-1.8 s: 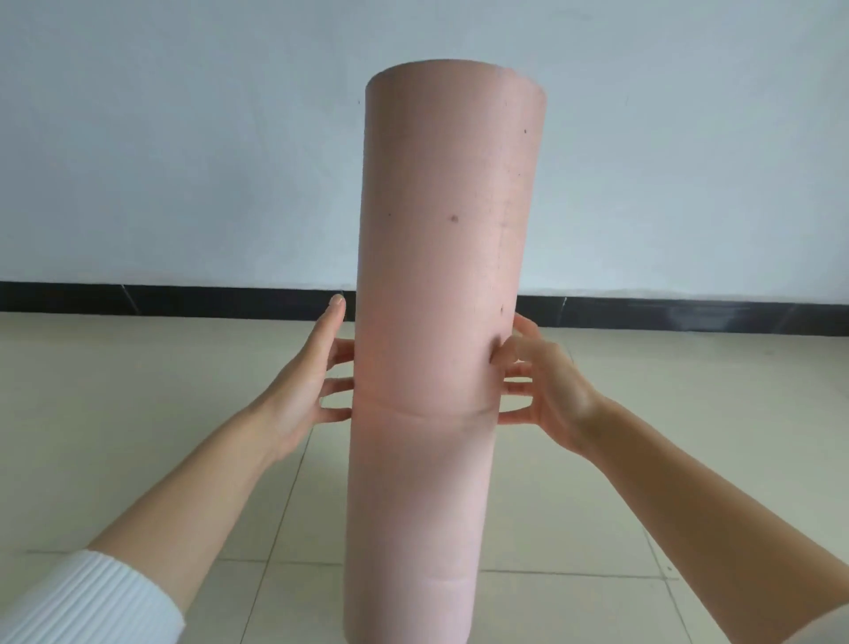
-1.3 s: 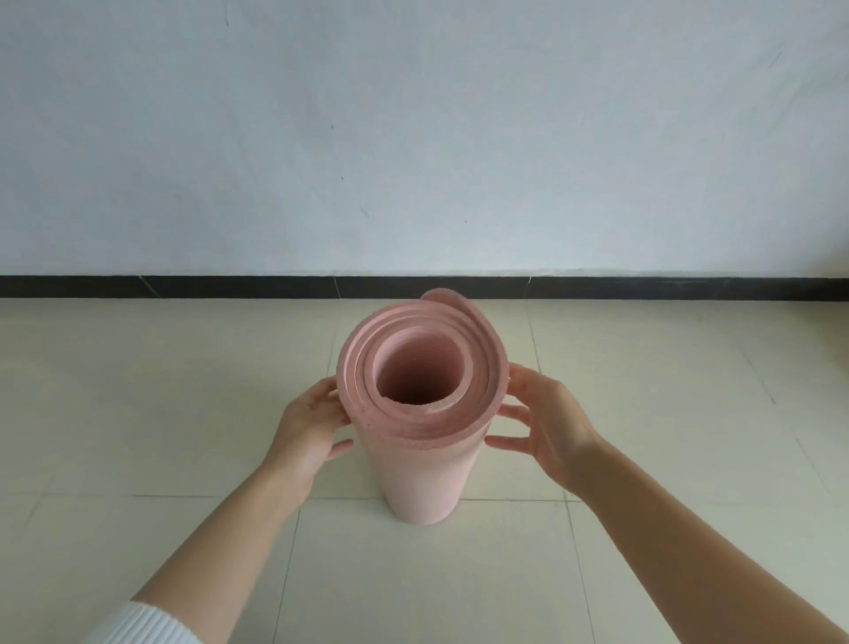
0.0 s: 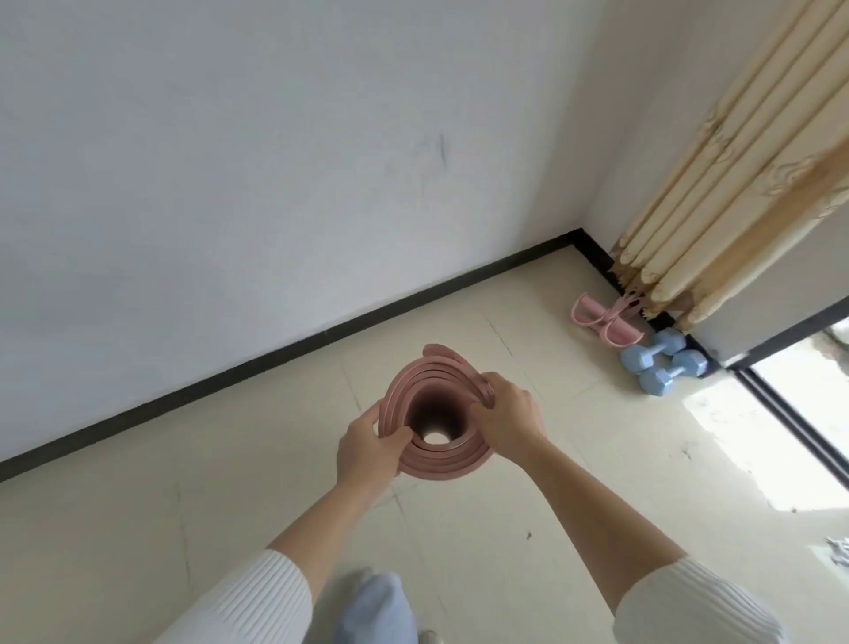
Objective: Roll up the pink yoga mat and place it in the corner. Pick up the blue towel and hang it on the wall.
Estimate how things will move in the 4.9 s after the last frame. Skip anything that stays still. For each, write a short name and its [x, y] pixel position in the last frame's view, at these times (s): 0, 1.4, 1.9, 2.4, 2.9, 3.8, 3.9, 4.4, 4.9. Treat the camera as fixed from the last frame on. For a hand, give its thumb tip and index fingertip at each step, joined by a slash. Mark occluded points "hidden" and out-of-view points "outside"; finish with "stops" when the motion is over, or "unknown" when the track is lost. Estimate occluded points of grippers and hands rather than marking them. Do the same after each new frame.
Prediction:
rolled pink yoga mat: [436, 418] [606, 209] stops
left hand: [412, 429]/[411, 409] [623, 141]/[625, 138] [629, 142]/[621, 138] [605, 139]/[594, 135] [516, 184]/[498, 178] outside outside unknown
right hand: [479, 400]/[473, 382] [648, 140]/[648, 143] [633, 157]/[641, 149] [622, 143]/[625, 138] [535, 180]/[527, 171] outside outside outside unknown

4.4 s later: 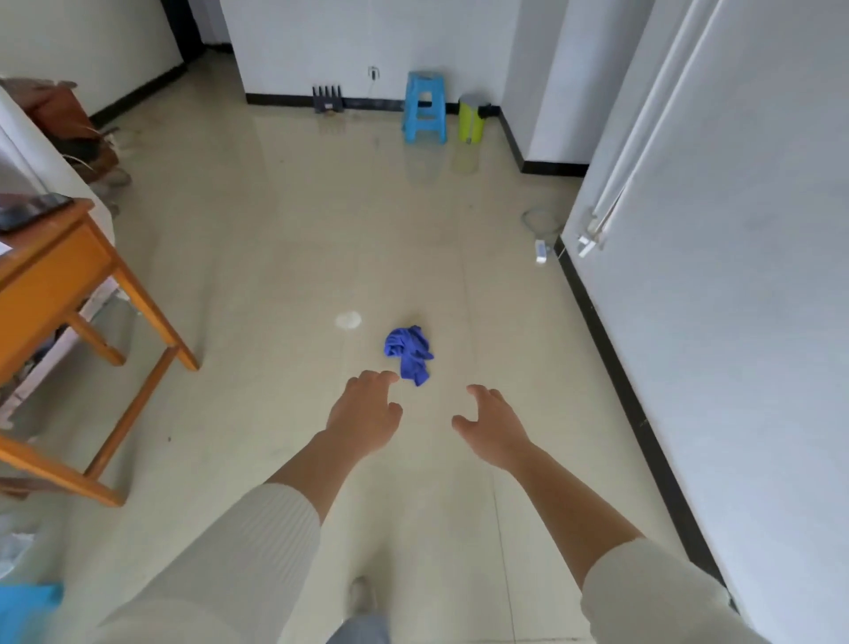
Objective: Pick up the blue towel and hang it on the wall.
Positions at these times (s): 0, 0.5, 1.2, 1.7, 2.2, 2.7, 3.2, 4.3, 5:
blue towel: [410, 353] [410, 353] [410, 353] [410, 353] [411, 312] [433, 216] [481, 162] outside hidden
left hand: [391, 399]/[394, 369] [379, 263]/[380, 252] [382, 298]/[383, 297] [395, 341]/[393, 327] [398, 303]/[400, 301] [417, 199]/[415, 195] [475, 123]/[484, 117] outside unknown
right hand: [458, 416]/[470, 384] [426, 275]/[437, 265] [413, 305]/[418, 306] [405, 344]/[411, 339] [425, 307]/[421, 305] [446, 209]/[446, 209] [502, 146]/[499, 140] unknown

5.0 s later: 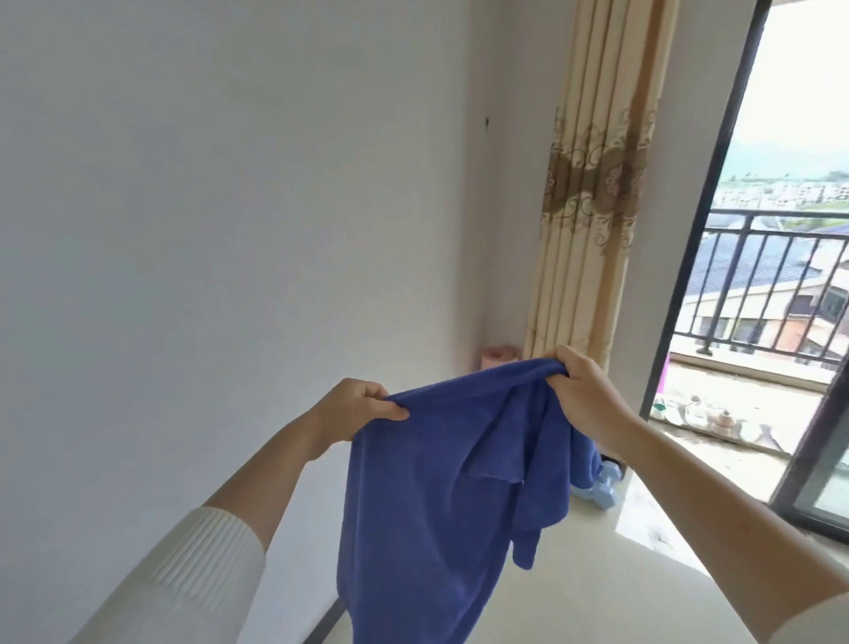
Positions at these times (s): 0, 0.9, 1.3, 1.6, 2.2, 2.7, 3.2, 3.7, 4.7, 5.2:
blue towel: [451, 485] [526, 316] [522, 276] [517, 243] [502, 190] [490, 175] [496, 176] [491, 184] [508, 187] hidden
left hand: [408, 413]/[391, 419] [533, 265]/[534, 268] [511, 241]/[516, 239] [512, 214]/[511, 214] [491, 150]/[494, 150] [479, 126]/[480, 128] [486, 131]/[490, 127] [484, 141]/[485, 142] [446, 210]/[440, 198] [400, 311]/[380, 298]
right hand: [557, 374]/[533, 375] [537, 290]/[539, 287] [522, 233]/[521, 233] [522, 200]/[522, 199] [506, 141]/[502, 141] [498, 134]/[493, 126] [495, 136]/[489, 125] [493, 152]/[487, 146] [463, 205]/[460, 195] [397, 290]/[380, 277]

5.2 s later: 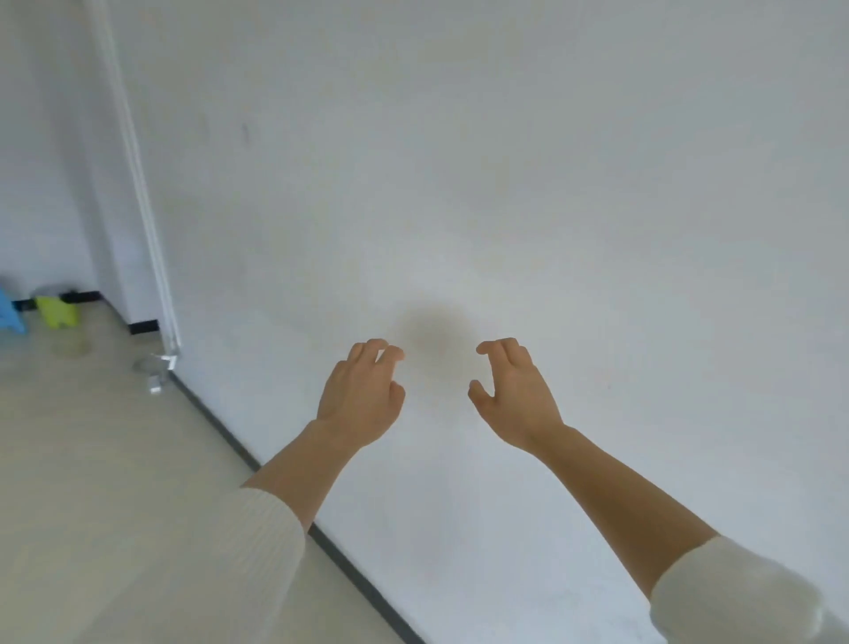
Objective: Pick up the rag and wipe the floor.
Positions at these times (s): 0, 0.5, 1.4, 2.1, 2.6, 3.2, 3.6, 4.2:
left hand: [391, 378]/[401, 349] [76, 345]/[67, 325] outside outside outside outside outside outside
right hand: [476, 378]/[481, 346] [163, 339]/[166, 317] outside outside outside outside outside outside

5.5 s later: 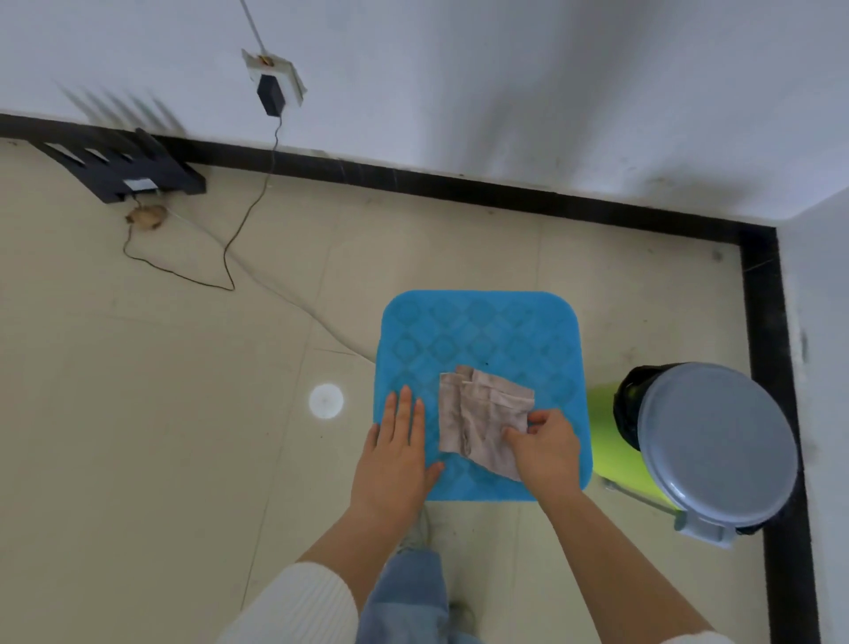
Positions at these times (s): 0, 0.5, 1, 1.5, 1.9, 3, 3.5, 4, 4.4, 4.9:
small pale grey rag: [483, 420] [424, 584] hidden hidden hidden hidden hidden hidden hidden hidden
left hand: [443, 456]/[414, 408] [310, 610]/[273, 533] unknown
right hand: [510, 428]/[524, 425] [423, 538]/[440, 565] unknown

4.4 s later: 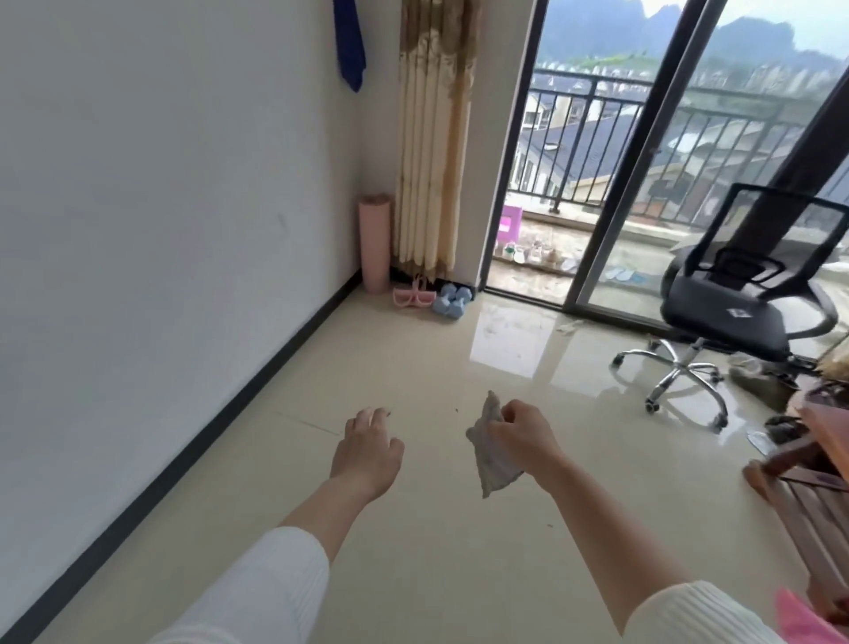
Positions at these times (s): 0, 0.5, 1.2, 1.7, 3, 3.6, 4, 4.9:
small pale grey rag: [492, 446] [491, 304] [404, 294] [374, 364] [313, 379] [340, 378] [341, 380] [368, 406]
left hand: [393, 435]/[386, 407] [417, 325]/[404, 319] [372, 321]/[360, 321] [362, 396]/[350, 398] [333, 423]/[320, 421] stops
right hand: [490, 414]/[498, 426] [484, 289]/[489, 294] [397, 285]/[405, 289] [369, 360]/[374, 360] [315, 383]/[306, 377] [340, 381]/[332, 379] [343, 381]/[334, 380] [375, 404]/[363, 407]

